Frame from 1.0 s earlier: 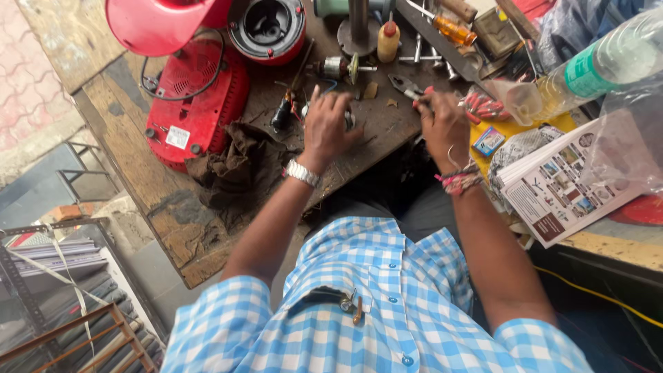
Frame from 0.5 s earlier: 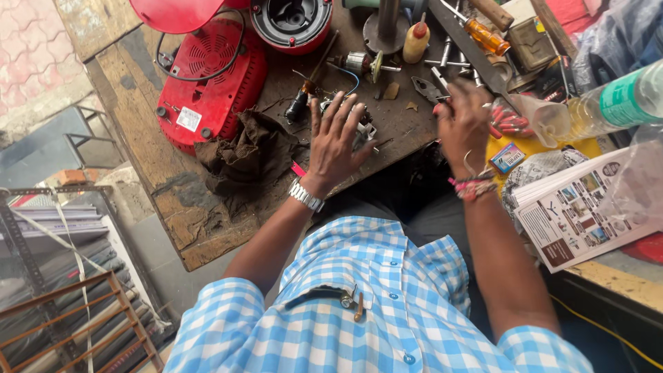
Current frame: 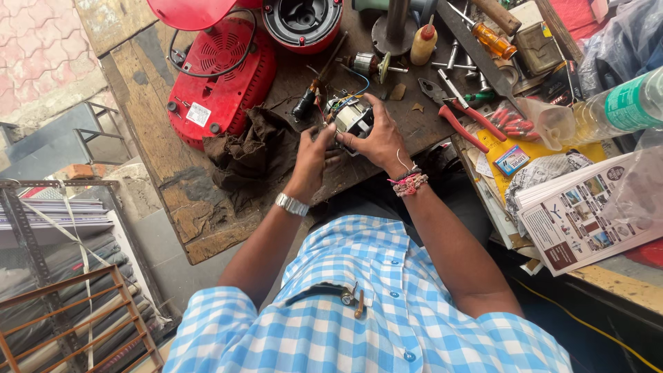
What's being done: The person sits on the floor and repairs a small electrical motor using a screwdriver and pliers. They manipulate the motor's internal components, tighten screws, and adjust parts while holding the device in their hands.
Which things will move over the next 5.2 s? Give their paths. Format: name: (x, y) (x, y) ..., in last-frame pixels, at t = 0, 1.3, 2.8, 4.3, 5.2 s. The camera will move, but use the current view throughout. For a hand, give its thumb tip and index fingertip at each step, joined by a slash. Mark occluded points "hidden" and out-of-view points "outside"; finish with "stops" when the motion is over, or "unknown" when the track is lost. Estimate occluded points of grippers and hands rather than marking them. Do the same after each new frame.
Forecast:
small electric motor with wires: (350, 117) (356, 120) (368, 142) (368, 123) (377, 126)
hammer with wooden handle: (497, 13) (497, 13) (481, 100) (413, 144) (417, 145)
left hand: (332, 126)/(319, 128) (352, 107)/(316, 109) (366, 145)/(353, 105) (365, 120)/(349, 98) (376, 131)/(355, 96)
right hand: (337, 137)/(371, 90) (354, 145)/(385, 112) (459, 122)/(465, 109) (414, 160)/(429, 142) (402, 146)/(402, 135)

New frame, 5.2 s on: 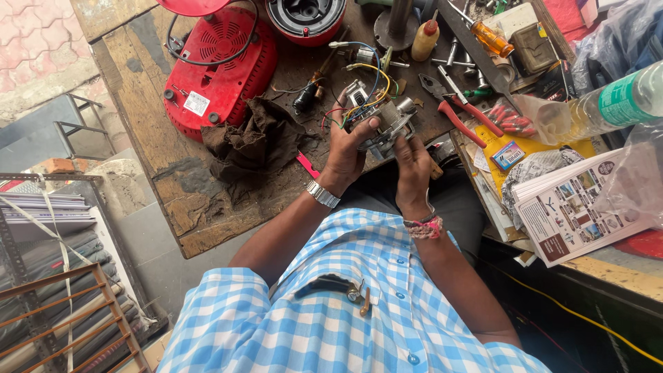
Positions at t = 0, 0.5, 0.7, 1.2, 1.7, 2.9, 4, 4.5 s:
small electric motor with wires: (375, 118) (379, 120) (376, 117) (369, 125) (325, 115) (358, 118) (370, 116) (370, 117)
left hand: (374, 123)/(352, 89) (377, 127)/(351, 87) (374, 126)/(347, 88) (348, 121)/(366, 98) (287, 99)/(363, 76) (350, 113)/(339, 92) (384, 123)/(343, 89) (381, 118)/(345, 95)
right hand: (399, 139)/(398, 129) (397, 146)/(410, 122) (393, 150)/(413, 121) (394, 150)/(411, 123) (393, 138)/(397, 138) (407, 140)/(425, 123) (403, 137)/(400, 124) (401, 143)/(410, 127)

